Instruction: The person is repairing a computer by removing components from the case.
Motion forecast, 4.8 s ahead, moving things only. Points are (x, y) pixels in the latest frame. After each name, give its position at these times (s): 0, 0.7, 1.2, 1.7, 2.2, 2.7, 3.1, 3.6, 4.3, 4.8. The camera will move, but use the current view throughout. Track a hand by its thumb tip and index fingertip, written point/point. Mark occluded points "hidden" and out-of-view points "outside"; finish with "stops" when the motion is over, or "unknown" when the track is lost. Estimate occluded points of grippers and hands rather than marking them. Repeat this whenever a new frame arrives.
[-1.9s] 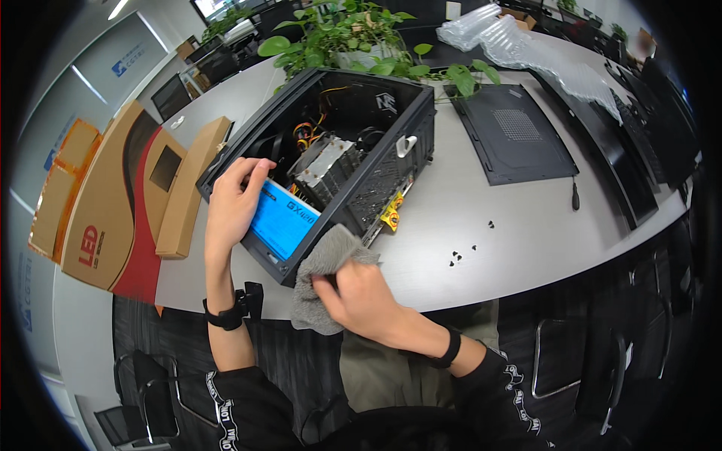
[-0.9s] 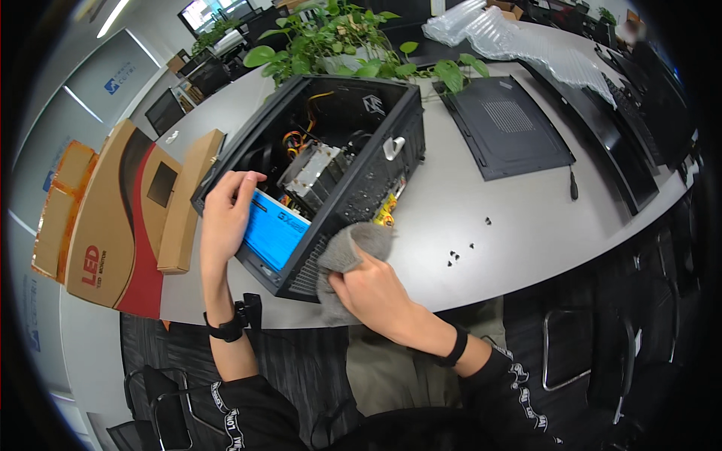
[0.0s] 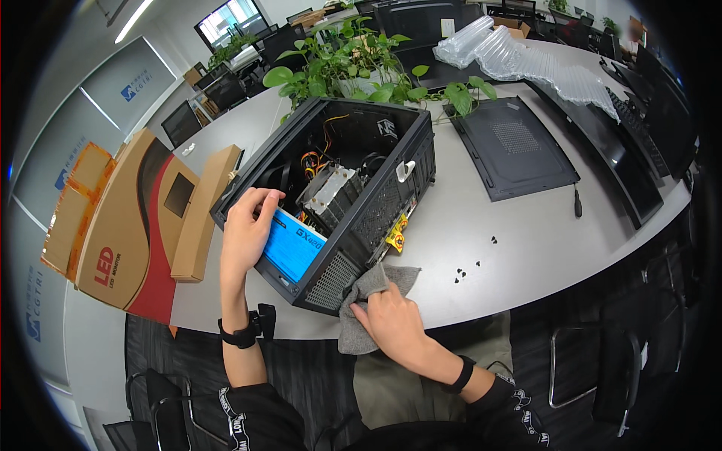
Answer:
gray cleaning cloth: (370, 300) (361, 262) (357, 258) (366, 272) (364, 281) (368, 274) (372, 280) (365, 252) (376, 207) (354, 209)
right hand: (355, 306)/(372, 305) (361, 256)/(365, 248) (358, 251)/(364, 239) (362, 257)/(372, 253) (363, 263)/(376, 263) (360, 263)/(377, 265) (368, 267)/(384, 272) (364, 243)/(373, 242) (380, 186)/(393, 172) (332, 254)/(332, 234)

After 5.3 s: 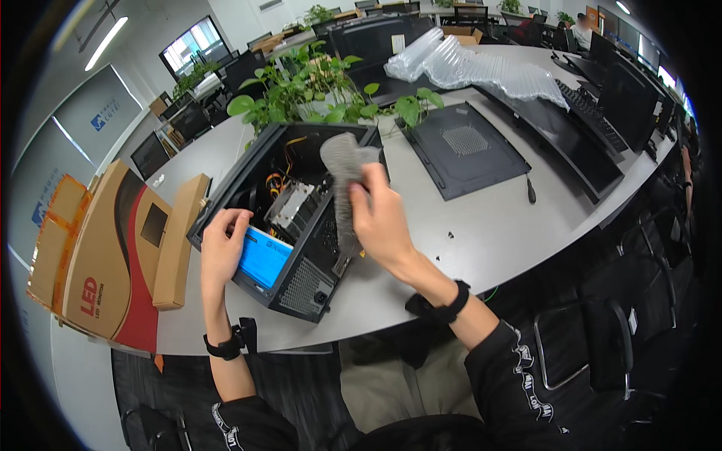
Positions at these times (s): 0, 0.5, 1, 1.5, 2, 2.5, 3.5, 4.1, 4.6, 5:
gray cleaning cloth: (347, 180) (376, 224) (333, 239) (348, 282) (547, 243) (553, 196) (549, 181) stops
left hand: (246, 215)/(247, 215) (244, 216)/(245, 217) (242, 216)/(244, 218) (239, 216)/(242, 219) (238, 215)/(241, 217) (241, 215)/(245, 217) (244, 219)/(245, 219) (245, 217)/(244, 217) (253, 222)/(250, 209) (261, 234)/(257, 216)
right hand: (353, 192)/(355, 172) (374, 210)/(373, 197) (324, 246)/(337, 221) (359, 273)/(355, 251) (565, 214)/(550, 202) (557, 194)/(565, 180) (533, 198)/(540, 193) (537, 191)/(540, 187) stops

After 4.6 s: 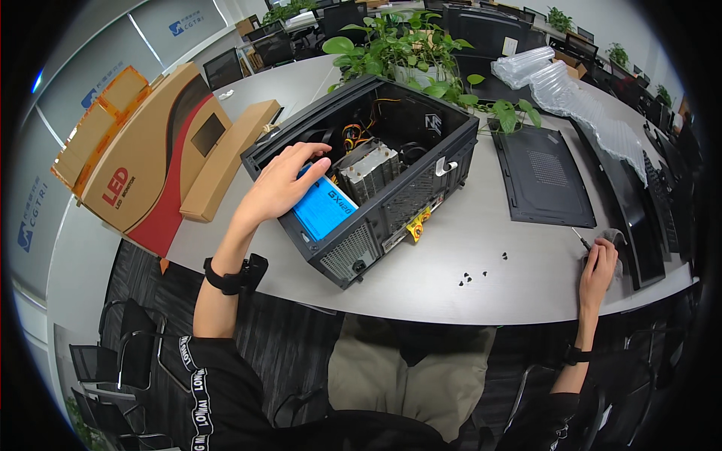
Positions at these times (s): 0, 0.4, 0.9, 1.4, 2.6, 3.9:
open black computer case: (368, 174) (366, 175) (354, 187) (356, 187) (358, 187) (350, 196)
left hand: (325, 161)/(324, 146) (329, 176)/(329, 156) (300, 182)/(309, 173) (256, 158)/(266, 146) (273, 142)/(277, 131) (275, 155)/(272, 134)

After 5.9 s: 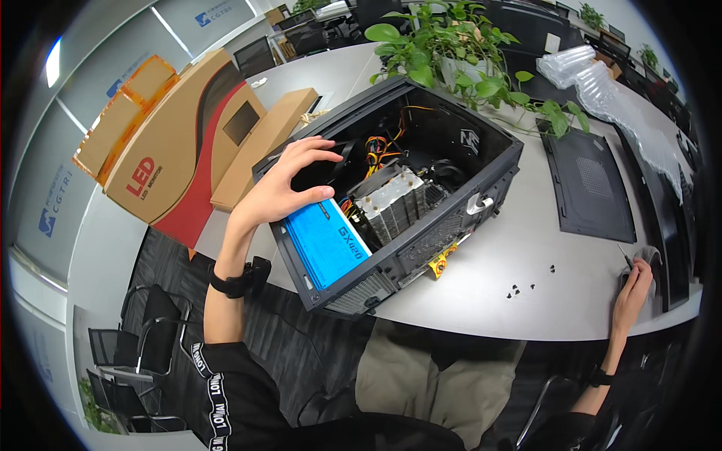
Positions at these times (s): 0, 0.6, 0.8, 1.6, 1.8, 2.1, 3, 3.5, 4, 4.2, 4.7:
left hand: (331, 199)/(338, 158) (322, 185)/(332, 157) (320, 183)/(330, 156) (318, 172)/(327, 151) (318, 172)/(326, 152) (323, 172)/(328, 151) (328, 167)/(334, 152) (324, 157)/(336, 153) (304, 172)/(311, 169) (296, 191)/(299, 175) (293, 204)/(292, 193)
right hand: (636, 269)/(637, 262) (638, 270)/(638, 263) (639, 269)/(640, 261) (633, 266)/(635, 260) (627, 269)/(630, 263) (629, 266)/(634, 259) (380, 312)/(399, 309) (375, 305)/(399, 308) (370, 308)/(394, 307) (369, 310)/(393, 309) (369, 326)/(388, 324)

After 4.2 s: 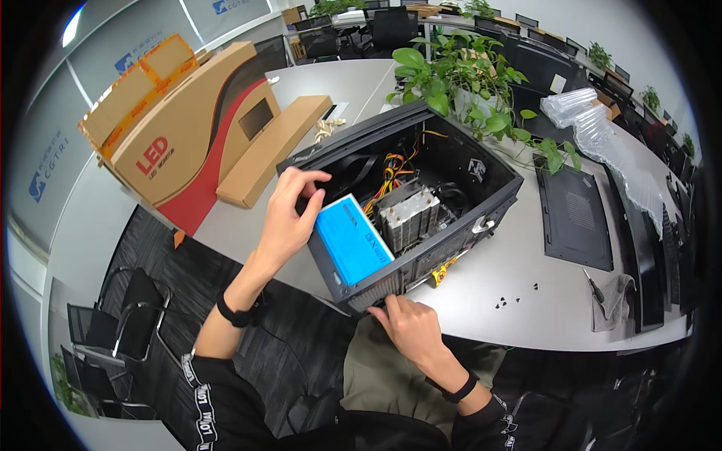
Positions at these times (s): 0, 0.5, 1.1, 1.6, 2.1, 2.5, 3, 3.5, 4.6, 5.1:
power supply with blue label: (352, 239) (352, 239) (352, 239) (352, 239) (352, 239) (374, 273) (380, 275) (363, 266) (350, 250) (350, 255)
left hand: (321, 193)/(325, 179) (316, 205)/(317, 195) (278, 197)/(311, 193) (322, 227)/(329, 217) (336, 219)/(343, 204) (337, 237)/(343, 233) (340, 253)/(344, 241) (334, 234)/(331, 225) (308, 217)/(317, 202) (309, 221)/(309, 216)
right hand: (372, 310)/(394, 310) (369, 325)/(388, 324) (387, 335)/(402, 331) (427, 337)/(442, 329) (426, 347)/(433, 339) (417, 350)/(428, 346) (403, 345)/(419, 341) (386, 339)/(398, 331) (375, 316)/(393, 316) (372, 320)/(391, 317)

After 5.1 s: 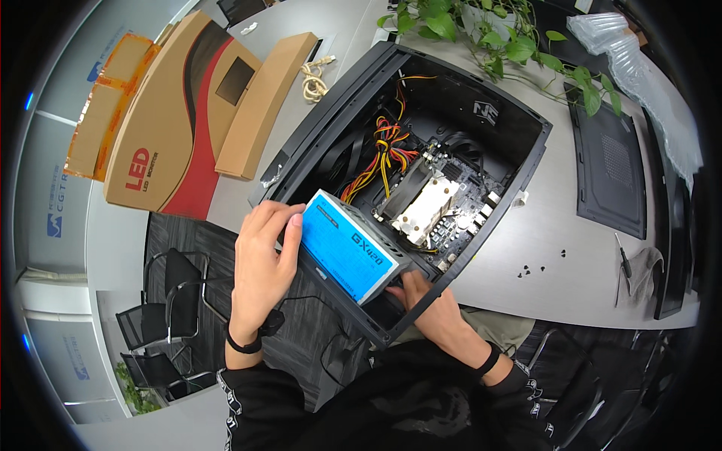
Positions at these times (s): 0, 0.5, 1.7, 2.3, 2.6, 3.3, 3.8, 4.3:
power supply with blue label: (349, 247) (348, 249) (345, 247) (346, 244) (348, 242) (343, 237) stops
left hand: (298, 217)/(299, 206) (299, 229)/(303, 205) (304, 241)/(313, 227) (302, 251)/(315, 221) (300, 251)/(315, 218) (298, 246)/(301, 221) (287, 226)/(288, 209) (291, 231)/(296, 212)
right hand: (389, 289)/(408, 285) (387, 293)/(406, 286) (409, 291)/(415, 272) (404, 288)/(410, 267) (398, 286)/(410, 273) (385, 289)/(401, 287) stops

